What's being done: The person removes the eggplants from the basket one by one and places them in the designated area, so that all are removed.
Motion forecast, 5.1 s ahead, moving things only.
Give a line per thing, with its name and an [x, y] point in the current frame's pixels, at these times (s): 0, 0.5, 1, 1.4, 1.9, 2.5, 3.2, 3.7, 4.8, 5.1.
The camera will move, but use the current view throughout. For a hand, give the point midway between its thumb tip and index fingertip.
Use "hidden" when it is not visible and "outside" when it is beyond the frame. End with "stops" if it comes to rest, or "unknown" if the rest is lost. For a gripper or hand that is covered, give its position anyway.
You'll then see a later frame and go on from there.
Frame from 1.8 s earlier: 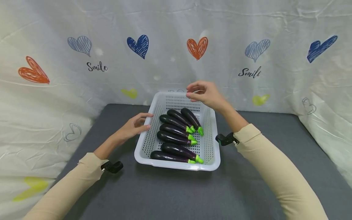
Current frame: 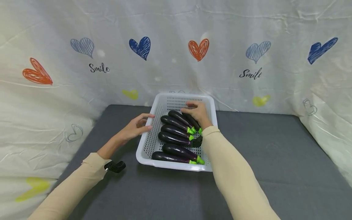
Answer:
purple eggplant with green stem: [193, 121] [192, 120] [189, 118] [187, 116] [183, 113] [183, 107] [183, 105] [192, 102] [218, 105] [224, 109]
right hand: [182, 107] [182, 111] [181, 108] [179, 104] [178, 98] [181, 92] [182, 92] [191, 91] [218, 94] [224, 98]

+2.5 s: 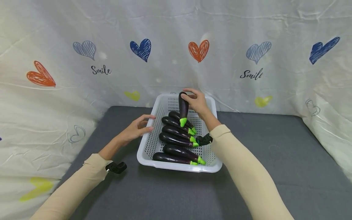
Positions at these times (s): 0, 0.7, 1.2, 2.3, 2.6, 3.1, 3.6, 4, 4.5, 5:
purple eggplant with green stem: [184, 108] [183, 106] [192, 103] [216, 106] [222, 109] [232, 115] [242, 119] [241, 123] [235, 126] [228, 125]
right hand: [182, 93] [183, 93] [191, 92] [219, 94] [225, 98] [236, 104] [246, 109] [244, 113] [236, 116] [229, 116]

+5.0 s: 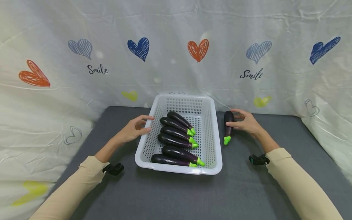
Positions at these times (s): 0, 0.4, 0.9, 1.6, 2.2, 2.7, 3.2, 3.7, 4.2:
purple eggplant with green stem: [228, 126] [228, 126] [227, 126] [226, 126] [216, 127] stops
right hand: [228, 116] [229, 116] [226, 116] [230, 114] [236, 104] [227, 105] [214, 108] [204, 110] [196, 105]

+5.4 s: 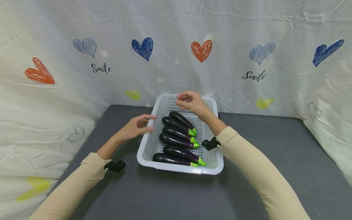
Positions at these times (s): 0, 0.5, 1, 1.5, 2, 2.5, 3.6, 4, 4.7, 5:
purple eggplant with green stem: [183, 120] [183, 120] [182, 121] [182, 121] [182, 120] [183, 113] [184, 106] [184, 106] [186, 106] [188, 104]
right hand: [175, 100] [173, 103] [174, 112] [174, 114] [174, 113] [175, 103] [179, 94] [181, 93] [184, 90] [186, 89]

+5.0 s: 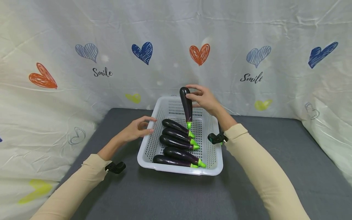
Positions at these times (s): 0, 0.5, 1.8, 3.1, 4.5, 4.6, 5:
purple eggplant with green stem: [187, 106] [192, 105] [211, 109] [230, 116] [238, 126] [237, 127] [234, 128]
right hand: [185, 91] [191, 89] [212, 97] [232, 104] [240, 116] [240, 116] [236, 118]

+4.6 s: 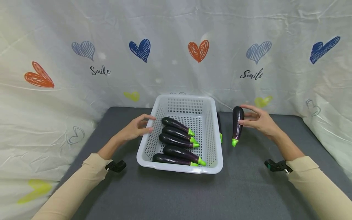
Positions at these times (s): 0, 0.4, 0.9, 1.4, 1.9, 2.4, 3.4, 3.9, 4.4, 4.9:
purple eggplant with green stem: [237, 125] [234, 126] [230, 127] [229, 127] [228, 128] [225, 130] stops
right hand: [240, 114] [236, 116] [232, 117] [229, 118] [229, 120] [234, 117] [229, 112] [221, 111] [208, 108] [197, 104]

